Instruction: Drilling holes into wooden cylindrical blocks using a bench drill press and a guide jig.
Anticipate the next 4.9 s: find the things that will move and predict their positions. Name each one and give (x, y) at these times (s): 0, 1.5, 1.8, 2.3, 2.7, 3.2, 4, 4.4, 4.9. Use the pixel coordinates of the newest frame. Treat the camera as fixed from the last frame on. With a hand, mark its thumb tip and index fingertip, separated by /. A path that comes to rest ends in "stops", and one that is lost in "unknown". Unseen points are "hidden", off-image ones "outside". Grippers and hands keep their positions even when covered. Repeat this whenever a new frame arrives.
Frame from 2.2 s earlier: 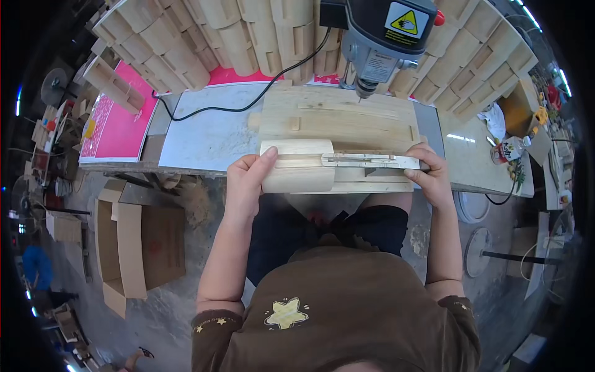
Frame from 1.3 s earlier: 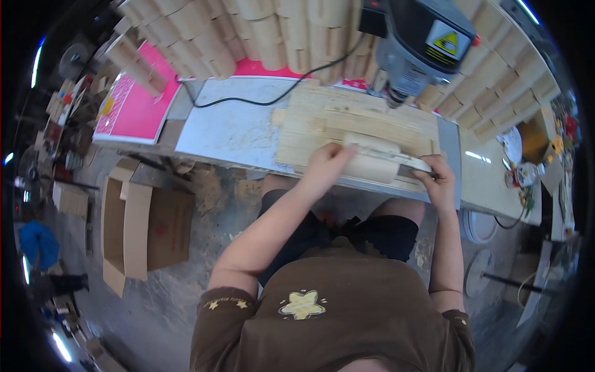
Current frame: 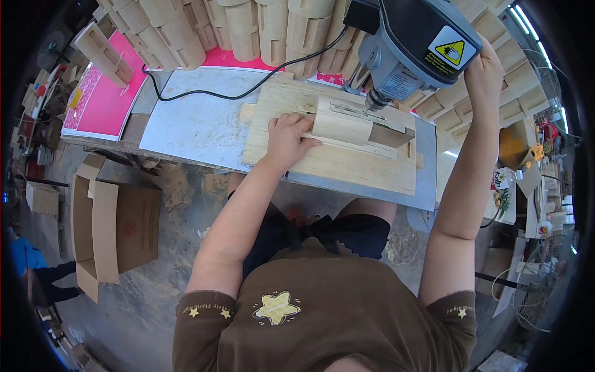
pale grooved wooden cylinder: (342, 122) (367, 123) (367, 124) (364, 123) (364, 125) (363, 123) (298, 148) (231, 154) (275, 172)
wooden guide jig: (379, 136) (400, 138) (399, 139) (397, 137) (395, 137) (398, 138) (374, 177) (355, 205) (356, 189)
drill press feed lever with red knob: (480, 48) (469, 50) (475, 61) (439, 117) (422, 123) (475, 45) (471, 49) stops
left hand: (317, 145)/(315, 118) (342, 145)/(342, 117) (343, 146)/(344, 119) (342, 146)/(342, 120) (341, 145)/(341, 120) (340, 146)/(340, 122) (275, 163)/(265, 147) (196, 140)/(206, 141) (248, 152)/(249, 164)
right hand: (470, 32)/(465, 26) (457, 39)/(452, 30) (468, 54)/(464, 50) (440, 124)/(434, 112) (417, 130)/(415, 117) (462, 36)/(458, 39) (407, 183)/(408, 175) (388, 198)/(388, 191) (395, 198)/(399, 178)

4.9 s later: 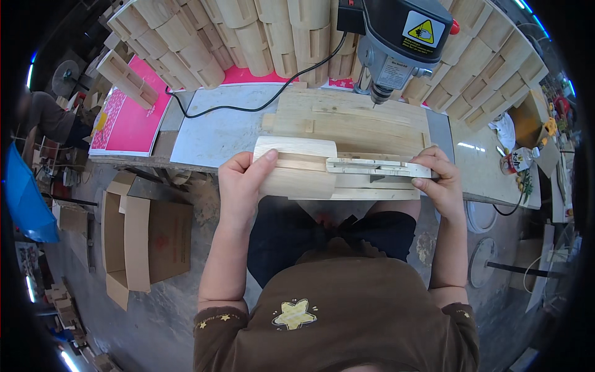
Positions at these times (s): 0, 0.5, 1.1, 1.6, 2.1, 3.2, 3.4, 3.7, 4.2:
pale grooved wooden cylinder: (296, 167) (353, 157) (349, 126) (326, 117) (329, 115) (354, 123) (353, 124) (353, 123) (368, 125)
wooden guide jig: (372, 179) (390, 166) (386, 129) (363, 122) (365, 121) (390, 132) (391, 132) (390, 132) (404, 135)
drill press feed lever with red knob: (454, 28) (454, 28) (454, 28) (454, 28) (454, 28) (458, 62) (436, 84) (425, 103) (452, 52)
left hand: (270, 151)/(272, 163) (345, 155)/(331, 160) (333, 151)/(323, 127) (313, 138)/(315, 119) (317, 137)/(317, 117) (335, 145)/(329, 124) (334, 146)/(329, 124) (334, 146)/(329, 125) (345, 147)/(340, 125)
right hand: (410, 183)/(411, 164) (399, 167)/(401, 153) (393, 128)/(395, 115) (365, 145)/(397, 111) (363, 144)/(397, 111) (457, 42)/(457, 49) (445, 100)/(441, 92) (418, 119)/(414, 110) (456, 26)/(453, 37)

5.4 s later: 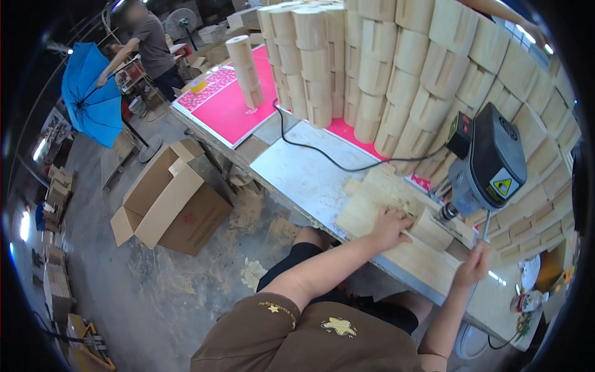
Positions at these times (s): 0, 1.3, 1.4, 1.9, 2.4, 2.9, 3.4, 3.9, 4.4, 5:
pale grooved wooden cylinder: (432, 230) (295, 150) (257, 133) (226, 141) (215, 135) (262, 146) (272, 156) (214, 27) (231, 27) (233, 29)
wooden guide jig: (455, 248) (405, 282) (403, 280) (377, 268) (363, 263) (314, 184) (316, 181) stops
drill press feed lever with red knob: (485, 234) (526, 177) stops
left hand: (408, 242)/(412, 219) (276, 157)/(284, 148) (227, 146)/(251, 138) (207, 141)/(214, 144) (202, 145)/(223, 135) (268, 161)/(256, 147) (280, 173)/(257, 155) (223, 38)/(204, 34) (240, 31)/(221, 31) (241, 31)/(222, 33)
right hand: (481, 241)/(476, 242) (434, 280)/(434, 279) (428, 277)/(426, 279) (411, 266)/(412, 262) (398, 266)/(402, 258) (332, 191)/(337, 181) (331, 201)/(338, 187) (330, 205)/(336, 195) stops

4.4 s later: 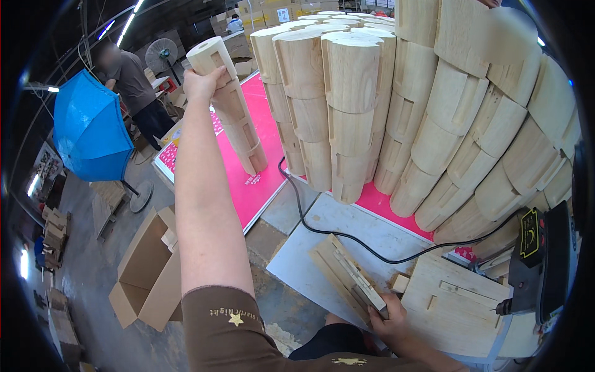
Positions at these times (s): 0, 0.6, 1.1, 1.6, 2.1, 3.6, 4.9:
grooved wooden cylinder with darker grain: (351, 73) (351, 73) (351, 73) (349, 64) (376, 93) (444, 330) (461, 301)
wooden guide jig: (353, 277) (352, 276) (350, 276) (354, 291) (417, 331) (465, 337) (482, 311)
left hand: (224, 68)/(199, 70) (226, 68)/(200, 72) (230, 64)/(198, 66) (376, 89)/(320, 63) (375, 101)/(330, 71) (437, 291)/(438, 284) (435, 313)/(445, 290)
right hand: (372, 308)/(377, 299) (372, 308)/(378, 299) (370, 308)/(377, 297) (374, 312)/(379, 304) (440, 354)/(446, 345) (471, 341)/(478, 331) unknown

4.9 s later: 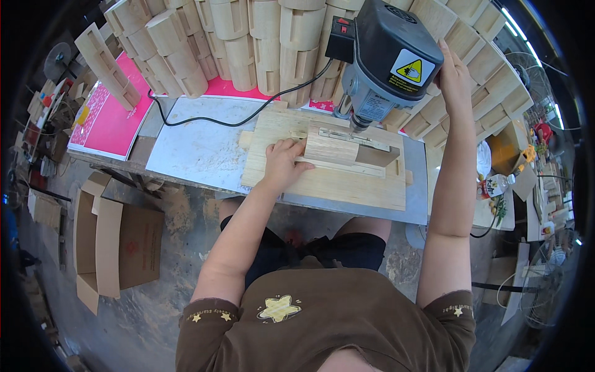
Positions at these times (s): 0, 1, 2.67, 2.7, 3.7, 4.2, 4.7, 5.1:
grooved wooden cylinder with darker grain: (332, 149) (345, 138) (363, 144) (361, 143) (361, 140) (259, 149) (265, 175) (316, 184)
wooden guide jig: (368, 158) (372, 154) (386, 157) (385, 157) (387, 164) (350, 200) (355, 194) (362, 199)
drill press feed lever with red knob: (441, 61) (405, 136) (404, 136) (403, 131) hidden hidden (440, 62) (440, 62)
left hand: (310, 168)/(308, 141) (320, 167)/(318, 137) (330, 166)/(325, 148) (332, 167)/(328, 147) (339, 168)/(331, 147) (223, 153)/(222, 165) (248, 159)/(251, 166) (295, 163)/(299, 176)
right hand: (448, 45)/(438, 51) (402, 145)/(398, 135) (397, 143)/(392, 136) (399, 144)/(395, 136) (397, 158)/(397, 149) (380, 191)/(379, 185) (393, 206)/(398, 189) (375, 202)/(378, 187)

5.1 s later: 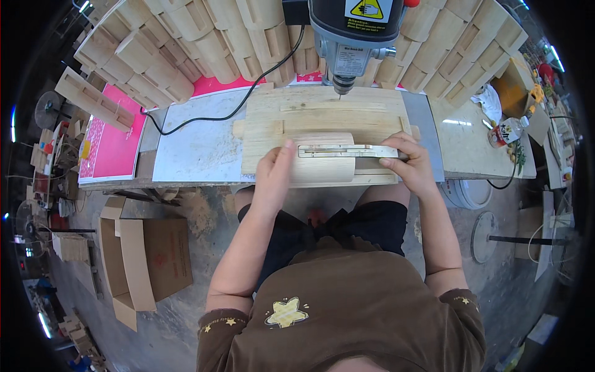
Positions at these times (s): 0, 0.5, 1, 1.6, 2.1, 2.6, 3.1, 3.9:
grooved wooden cylinder with darker grain: (321, 158) (336, 116) (323, 121) (324, 120) (327, 116) (346, 115) (342, 119) (325, 118)
wooden guide jig: (366, 164) (373, 121) (363, 122) (364, 122) (366, 120) (383, 121) (380, 122) (360, 120)
drill press feed lever with red knob: (410, 3) (410, 3) (410, 3) (405, 64) (395, 89) outside (402, 73) (393, 28)
left hand: (286, 140)/(297, 153) (323, 142)/(309, 119) (310, 144)/(300, 118) (310, 144)/(300, 118) (312, 143)/(301, 119) (328, 140)/(318, 116) (325, 140)/(315, 121) (314, 140)/(307, 125)
right hand: (381, 164)/(381, 148) (380, 121)/(384, 106) (399, 72)/(404, 52) (414, 63)/(416, 69) (386, 106)/(385, 93) outside (404, 86)/(405, 91) (389, 18)/(397, 34)

